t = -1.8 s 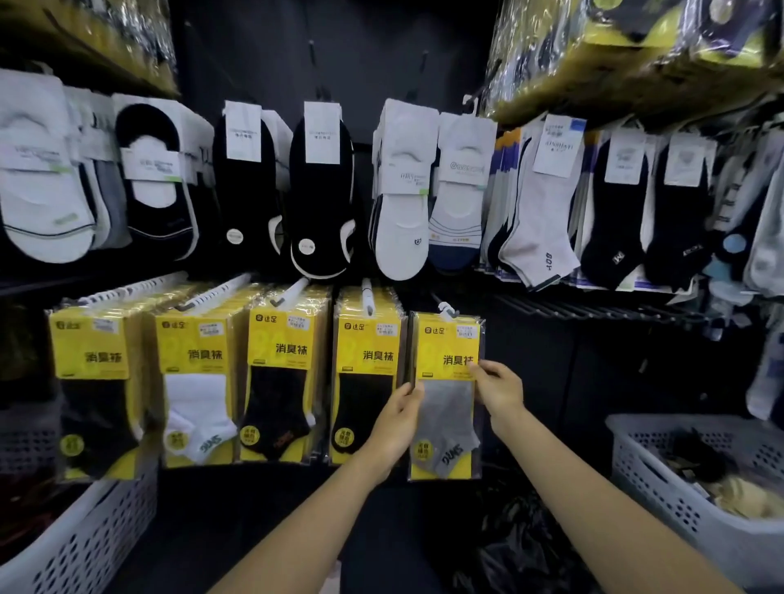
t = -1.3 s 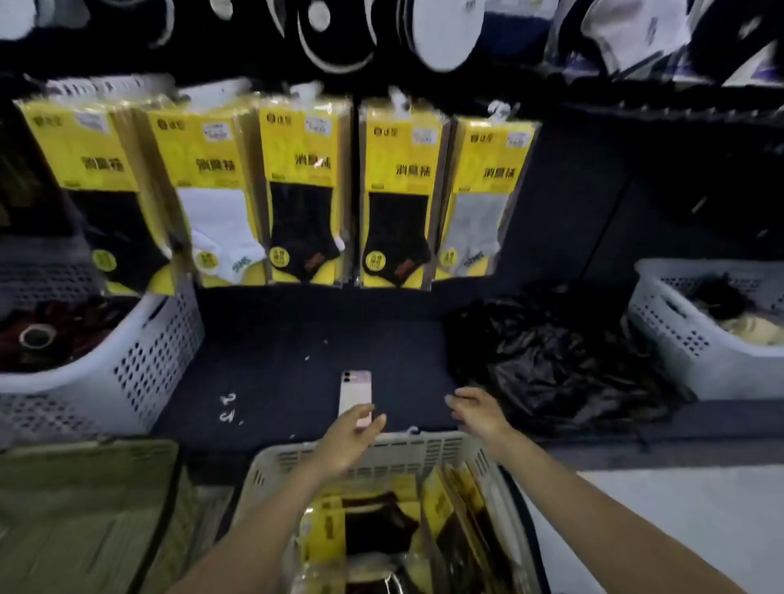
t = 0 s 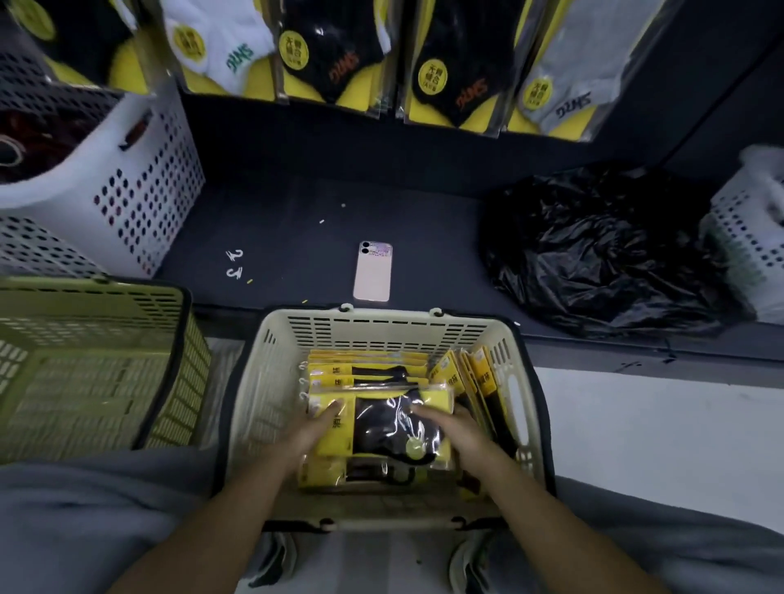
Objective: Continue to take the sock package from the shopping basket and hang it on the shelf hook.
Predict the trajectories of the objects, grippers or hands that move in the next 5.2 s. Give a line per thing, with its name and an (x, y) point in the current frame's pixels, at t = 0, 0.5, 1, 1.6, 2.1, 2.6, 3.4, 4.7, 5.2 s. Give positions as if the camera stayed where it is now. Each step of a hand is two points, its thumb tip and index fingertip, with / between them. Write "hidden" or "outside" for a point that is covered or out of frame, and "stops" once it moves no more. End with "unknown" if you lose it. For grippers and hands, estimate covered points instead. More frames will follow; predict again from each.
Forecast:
black sock package: (380, 425) (478, 229) outside outside outside hidden hidden hidden hidden
plain grey sock package: hidden hidden hidden hidden hidden hidden outside (659, 90) (656, 13)
left hand: (343, 398)/(314, 401) (428, 223)/(423, 224) (579, 154)/(565, 106) outside outside outside outside outside outside
right hand: (407, 404)/(437, 401) (521, 256)/(488, 250) (671, 82)/(669, 82) outside outside outside outside outside outside

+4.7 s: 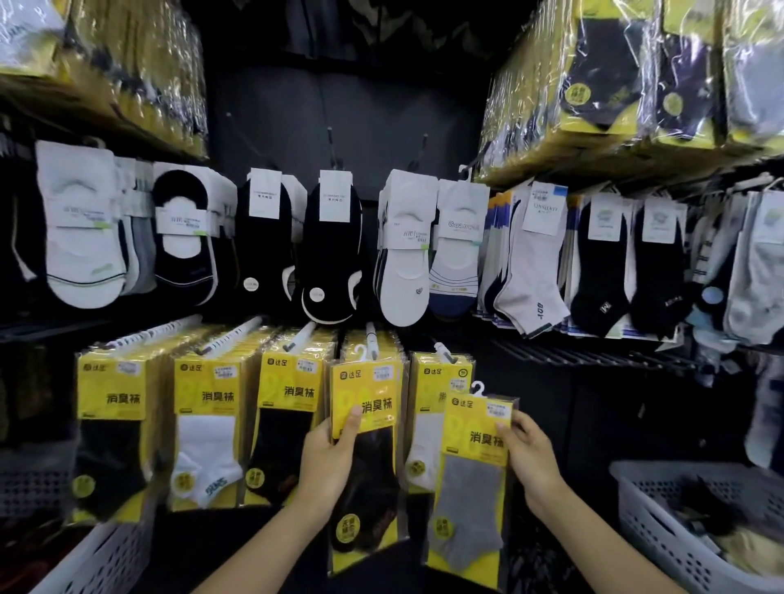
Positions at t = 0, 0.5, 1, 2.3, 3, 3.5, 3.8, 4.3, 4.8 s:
plain grey sock package: (472, 490) (458, 444) (438, 430) hidden hidden hidden hidden hidden hidden
black sock package with red logo: (366, 463) (348, 450) (368, 470) (440, 426) (423, 492) stops
left hand: (357, 403)/(363, 410) (340, 394)/(346, 398) (367, 415)/(373, 421) (428, 409)/(407, 389) outside outside outside outside outside
right hand: (496, 421)/(490, 412) (469, 384)/(465, 375) (468, 419)/(465, 426) (460, 398)/(465, 400) outside outside outside outside outside

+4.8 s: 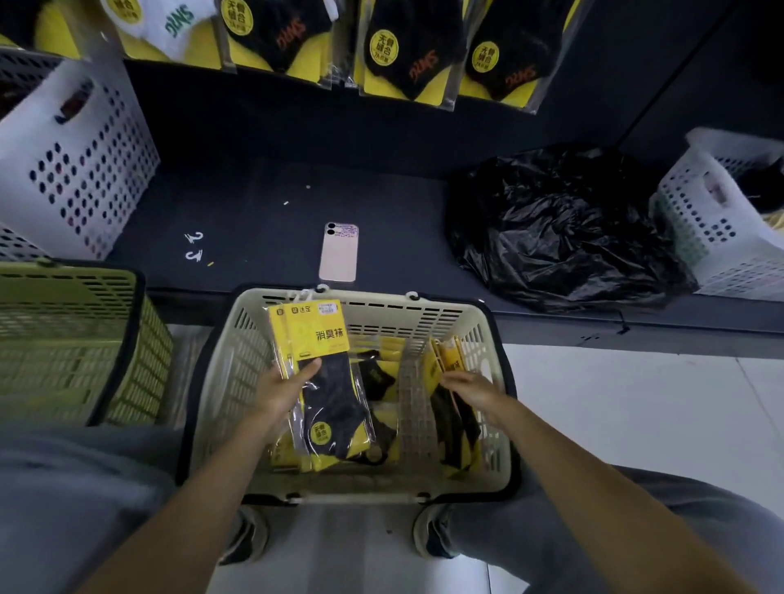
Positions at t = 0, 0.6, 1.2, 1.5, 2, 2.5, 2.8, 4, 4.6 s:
black sock package with red logo: (451, 402) (442, 398) (449, 271) (490, 192) outside outside outside hidden hidden
dark grey sock package: (326, 382) (335, 388) (377, 234) (419, 126) outside outside outside outside outside
light grey sock package: hidden hidden hidden hidden hidden hidden hidden outside (492, 77)
left hand: (320, 360)/(312, 363) (328, 361)/(327, 357) (401, 202)/(375, 195) (425, 57)/(419, 65) outside outside outside outside outside
right hand: (439, 378)/(434, 376) (446, 381)/(450, 373) (484, 224)/(495, 225) (542, 103)/(521, 102) outside outside outside outside outside

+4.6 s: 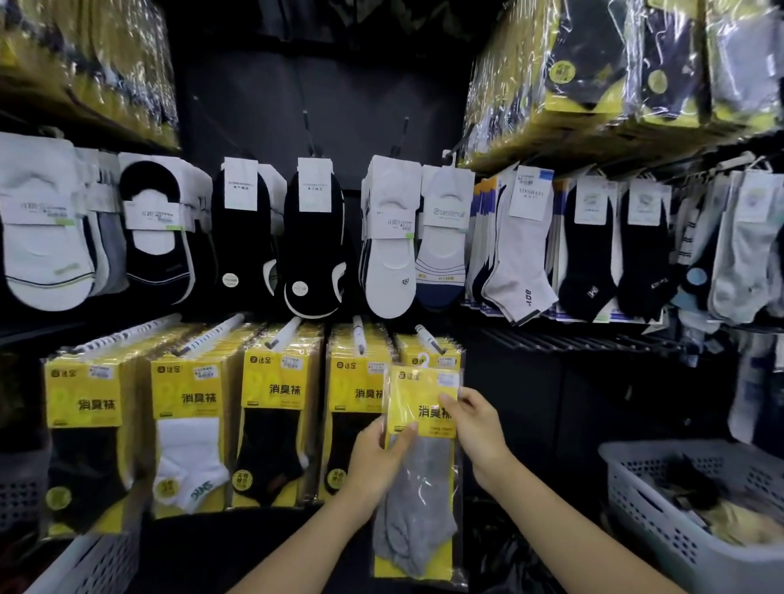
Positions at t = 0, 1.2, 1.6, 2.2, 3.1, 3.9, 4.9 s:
light grey sock package: (419, 472) (438, 398) stops
left hand: (415, 422)/(417, 415) outside outside outside outside outside outside
right hand: (442, 394)/(438, 394) outside outside outside outside outside outside

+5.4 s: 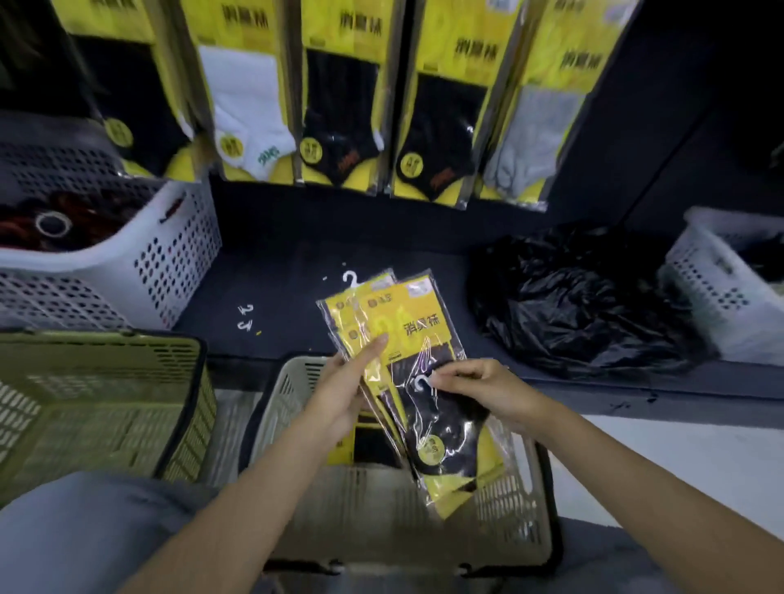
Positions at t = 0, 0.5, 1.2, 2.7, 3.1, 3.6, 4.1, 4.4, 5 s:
black sock package with olive logo: (429, 389) (434, 342) (440, 357) (467, 347) (604, 196) (624, 58) outside stops
plain black sock package: hidden (394, 296) (394, 310) (405, 314) (468, 124) outside outside outside (664, 83)
black sock package with red logo: hidden (397, 237) (398, 245) (382, 215) (363, 42) outside outside outside outside
small white plastic hanger hook: (423, 383) (519, 238) (486, 255) (483, 203) (595, 94) hidden hidden hidden hidden
left hand: (391, 340)/(364, 344) (406, 298)/(405, 274) (409, 309)/(408, 278) (392, 269)/(398, 262) (382, 106)/(381, 111) outside/(407, 3) (425, 7)/(414, 15) (491, 11)/(463, 22) outside
right hand: (428, 383)/(426, 383) (522, 239)/(514, 228) (485, 251)/(478, 241) (478, 265)/(475, 248) (590, 164)/(576, 159) (607, 45)/(598, 43) (559, 40)/(542, 61) (529, 43)/(526, 51) (668, 54)/(659, 51)

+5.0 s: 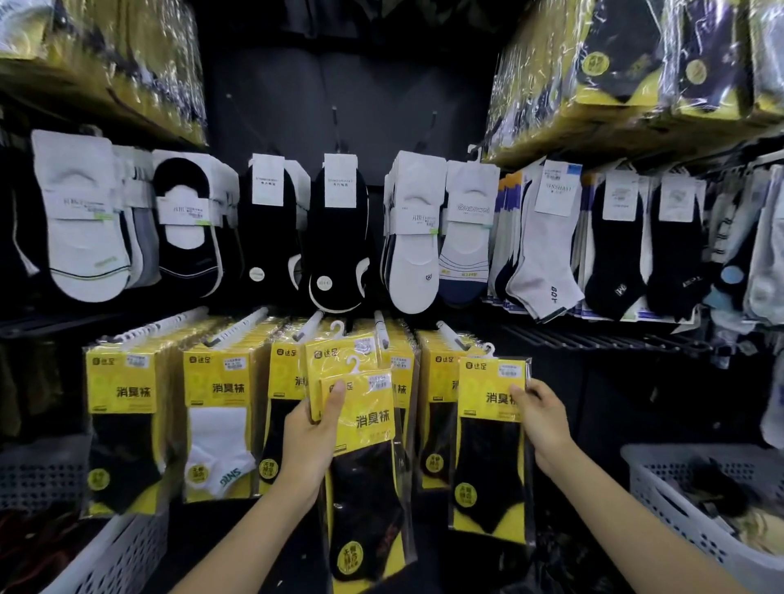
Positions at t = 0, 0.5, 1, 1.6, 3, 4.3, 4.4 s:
plain black sock package: (492, 448) (451, 415) (454, 400) (454, 400) hidden hidden hidden
black sock package with red logo: (365, 480) (363, 466) (403, 494) (486, 478) (460, 363) hidden hidden
black sock package with red logo: (337, 358) (336, 358) (373, 369) (370, 452) (470, 474) (468, 406) (468, 406)
left hand: (342, 381)/(348, 386) (341, 381)/(346, 379) (383, 390)/(383, 395) (347, 382)/(348, 381) (453, 405)/(445, 390) outside outside
right hand: (513, 387)/(507, 384) (476, 388)/(490, 392) (412, 402)/(417, 394) (512, 408)/(508, 403) (498, 385)/(493, 389) outside outside

